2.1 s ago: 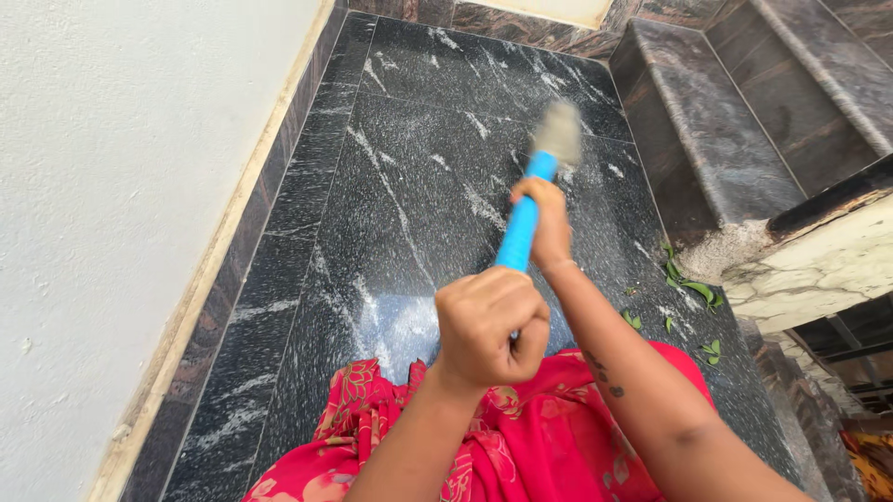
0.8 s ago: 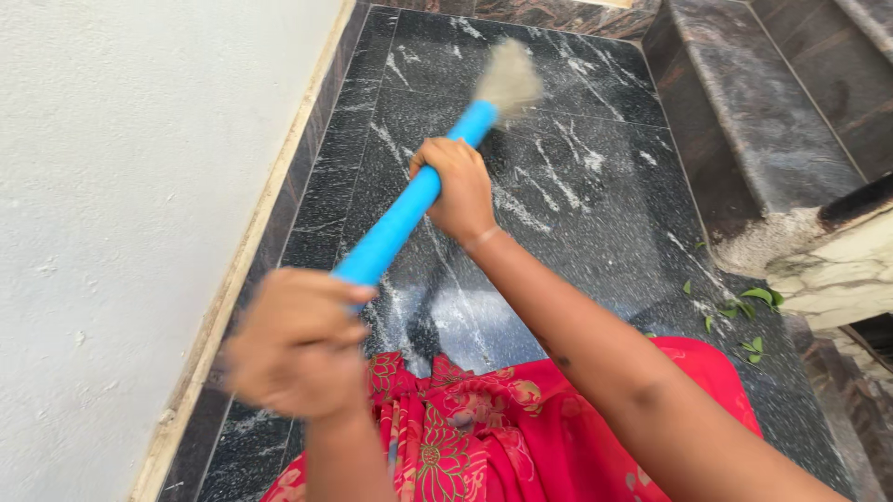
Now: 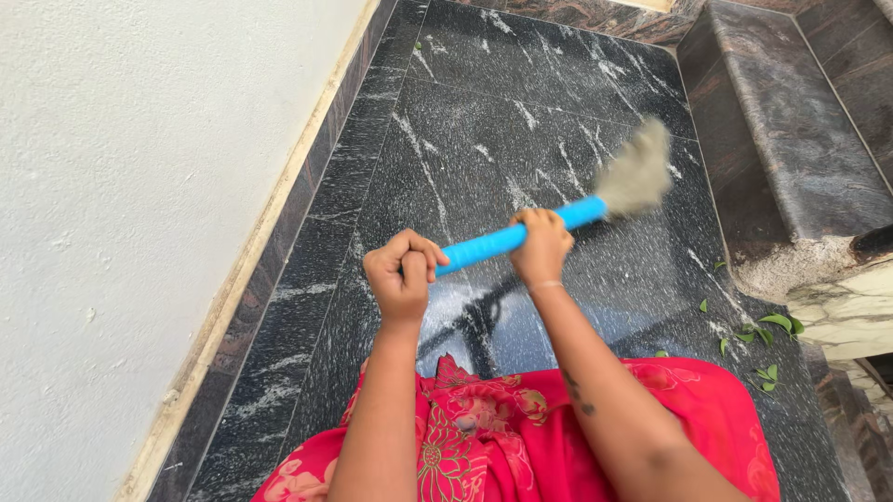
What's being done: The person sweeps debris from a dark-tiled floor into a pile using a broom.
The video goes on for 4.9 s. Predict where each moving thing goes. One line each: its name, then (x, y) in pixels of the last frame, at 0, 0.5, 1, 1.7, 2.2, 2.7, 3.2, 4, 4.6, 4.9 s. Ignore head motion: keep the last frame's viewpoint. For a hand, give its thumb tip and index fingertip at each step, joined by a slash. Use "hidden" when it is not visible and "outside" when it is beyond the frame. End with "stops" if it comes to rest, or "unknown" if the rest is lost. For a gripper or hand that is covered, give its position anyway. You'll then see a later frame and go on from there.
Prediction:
blue-handled grass broom: (555, 223) (481, 126) (408, 148) (511, 233) (381, 179) (429, 159) (500, 197) (472, 173) (449, 203) (392, 184)
left hand: (416, 251)/(435, 264) (371, 277)/(392, 291) (385, 236)/(390, 250) (220, 290)/(253, 298) (452, 283)/(447, 279) (445, 258)/(440, 259) (509, 290)/(505, 310) (437, 263)/(445, 289) (428, 313)/(441, 335) (412, 287)/(418, 305)
right hand: (515, 231)/(514, 224) (449, 143)/(456, 135) (387, 200)/(392, 183) (476, 222)/(483, 217) (367, 228)/(377, 212) (405, 205)/(417, 201) (475, 216)/(494, 221) (443, 220)/(450, 218) (414, 227)/(433, 228) (376, 225)/(385, 216)

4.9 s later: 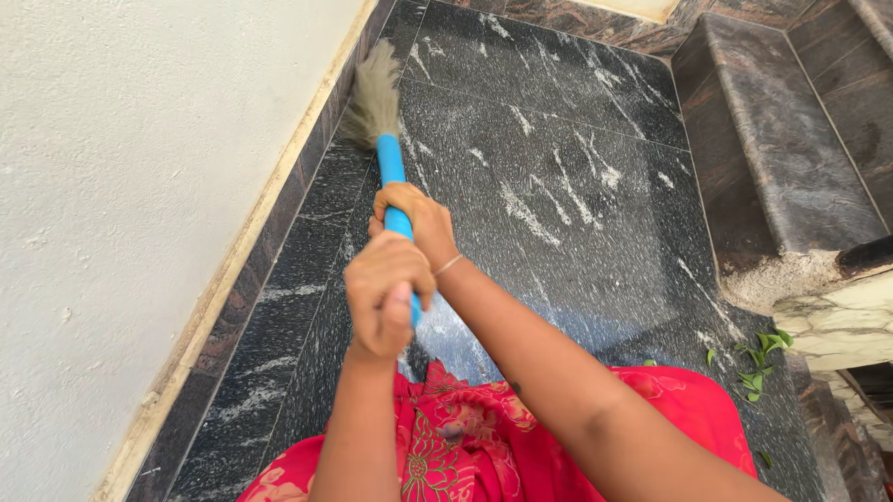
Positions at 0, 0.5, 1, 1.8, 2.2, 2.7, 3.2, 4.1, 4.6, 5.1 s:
blue-handled grass broom: (393, 179) (519, 190) (531, 216) (477, 184) (586, 197) (559, 181) (490, 153) (530, 142) (645, 171) (562, 171)
left hand: (412, 283)/(417, 301) (458, 255)/(466, 287) (425, 268)/(443, 308) (453, 278)/(450, 306) (512, 255)/(515, 289) (457, 218)/(468, 213) (464, 225)/(465, 223) (463, 271)/(459, 265) (536, 253)/(525, 244) (633, 230)/(610, 216)
right hand: (375, 220)/(384, 212) (478, 229)/(486, 227) (467, 238)/(486, 234) (447, 223)/(450, 222) (562, 251)/(574, 224) (537, 226)/(537, 232) (523, 202)/(516, 209) (575, 182)/(569, 189) (624, 231)/(620, 228) (594, 232)/(575, 226)

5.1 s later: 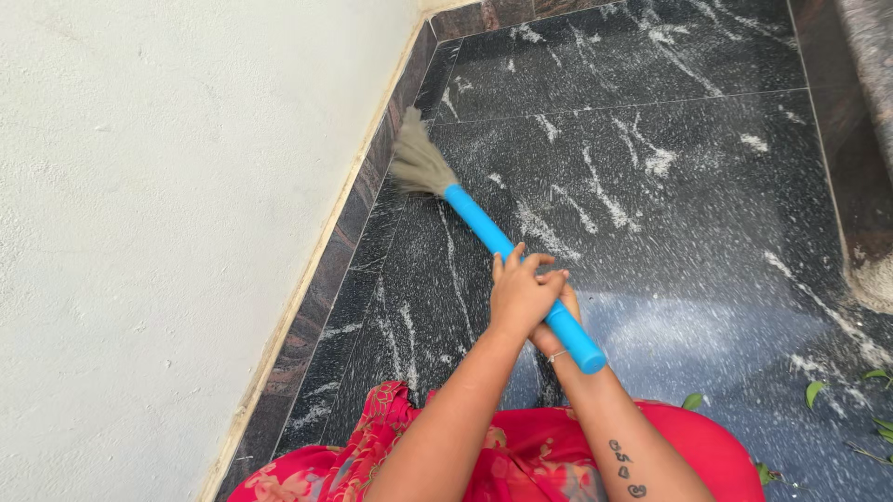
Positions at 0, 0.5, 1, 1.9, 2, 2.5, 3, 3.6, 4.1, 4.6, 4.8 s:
blue-handled grass broom: (484, 229) (617, 185) (493, 221) (628, 173) (587, 180) (458, 238) (494, 247) (351, 298) (371, 257) (353, 205) (396, 163)
left hand: (563, 275)/(548, 261) (632, 281)/(637, 266) (536, 305)/(534, 292) (618, 275)/(629, 258) (586, 270)/(599, 258) (431, 304)/(422, 270) (428, 311)/(452, 297) (379, 311)/(402, 306) (388, 313)/(405, 293) (343, 290)/(357, 268) (349, 293)/(365, 268)
right hand: (543, 277)/(523, 274) (614, 266)/(585, 250) (542, 297)/(524, 295) (617, 252)/(591, 241) (589, 256)/(568, 249) (501, 289)/(471, 277) (499, 309)/(485, 291) (358, 364)/(367, 370) (413, 306)/(407, 319) (367, 247)/(376, 236) (413, 199)/(422, 196)

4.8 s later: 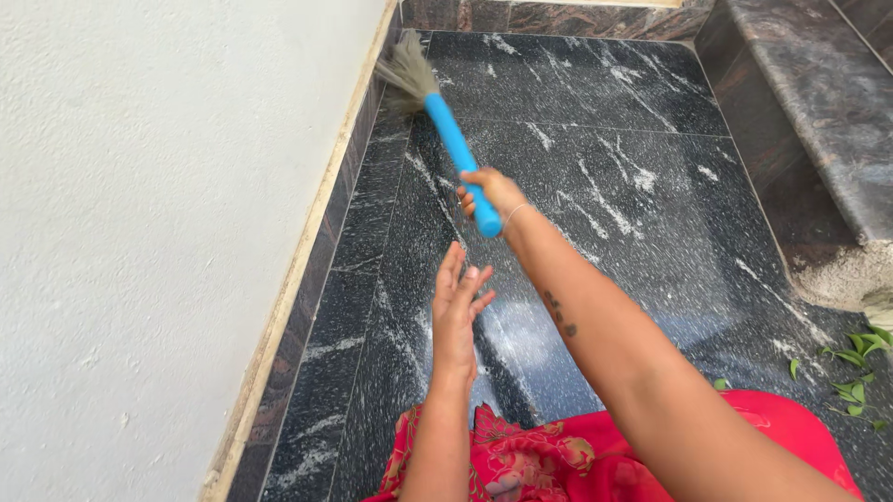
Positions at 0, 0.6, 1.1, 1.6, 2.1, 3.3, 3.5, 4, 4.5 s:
blue-handled grass broom: (449, 132) (647, 202) (496, 252) (627, 217) (516, 273) (546, 299) (484, 278) (537, 300) (490, 291)
left hand: (470, 269)/(455, 245) (498, 285)/(515, 272) (498, 296)/(497, 268) (497, 296)/(509, 275) (482, 281)/(522, 267) (561, 335)/(548, 280) (534, 323)/(479, 275) (537, 330)/(539, 294) (537, 319)/(477, 291)
right hand: (466, 176)/(471, 175) (590, 245)/(623, 229) (550, 281)/(544, 296) (630, 256)/(621, 264) (533, 339)/(531, 286) (535, 290)/(558, 233) (484, 288)/(473, 235) (529, 301)/(565, 274) (495, 293)/(477, 257)

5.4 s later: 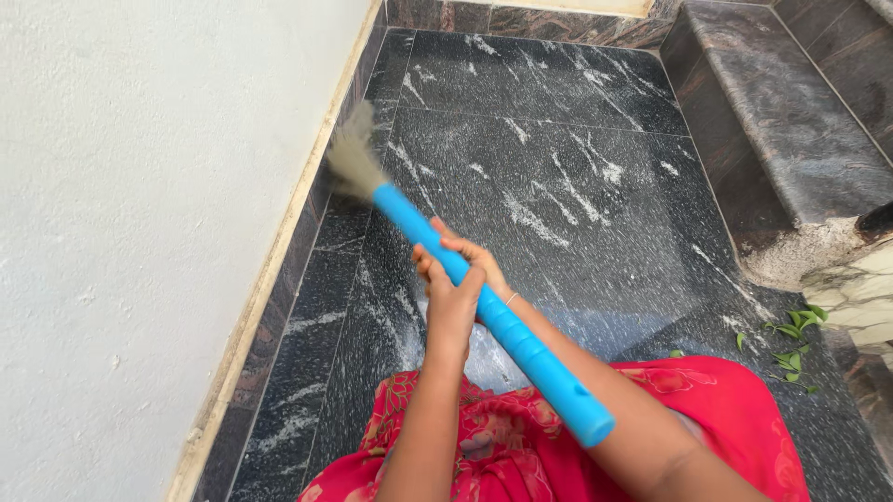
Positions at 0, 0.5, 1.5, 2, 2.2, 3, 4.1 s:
blue-handled grass broom: (444, 254) (500, 264) (456, 249) (393, 233) (402, 232) (471, 225) (573, 187)
left hand: (477, 268)/(434, 242) (472, 282)/(489, 259) (452, 261)/(445, 225) (432, 258)/(381, 237) (434, 254)/(401, 230) (472, 289)/(465, 251) (526, 248)/(510, 224)
right hand: (447, 243)/(432, 220) (494, 253)/(515, 245) (452, 226)/(472, 209) (453, 255)/(446, 207) (419, 252)/(411, 205) (464, 248)/(457, 239) (523, 207)/(530, 195)

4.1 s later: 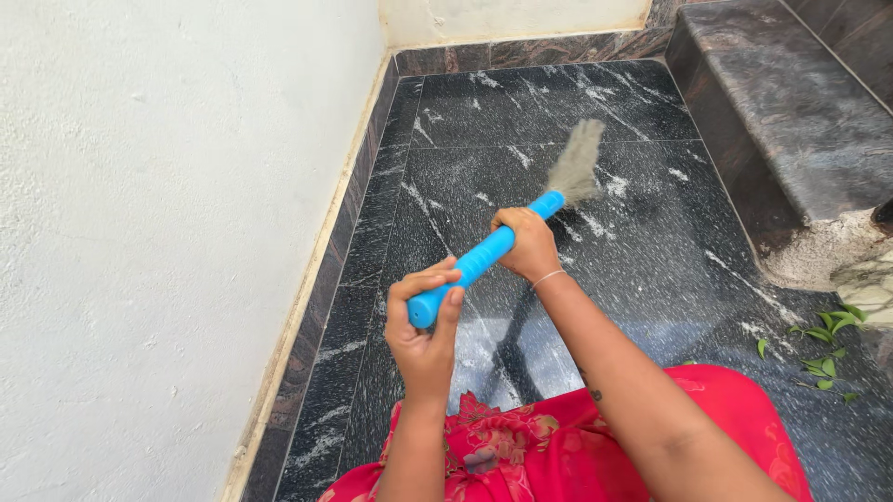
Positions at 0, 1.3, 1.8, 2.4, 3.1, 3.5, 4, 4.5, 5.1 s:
blue-handled grass broom: (519, 227) (535, 235) (542, 192) (492, 209) (625, 174) (505, 195) (630, 167) (554, 179) (623, 174)
left hand: (456, 291)/(436, 274) (651, 360)/(626, 358) (597, 304)/(581, 296) (546, 280)/(527, 265) (620, 255)/(612, 245) (578, 262)/(561, 252) (639, 246)/(627, 236) (594, 266)/(585, 249) (630, 268)/(606, 244)
right hand: (495, 244)/(499, 232) (521, 259)/(524, 244) (553, 274)/(541, 261) (521, 280)/(515, 298) (605, 255)/(597, 238) (546, 269)/(525, 259) (616, 241)/(604, 238) (562, 267)/(557, 265) (602, 256)/(604, 233)

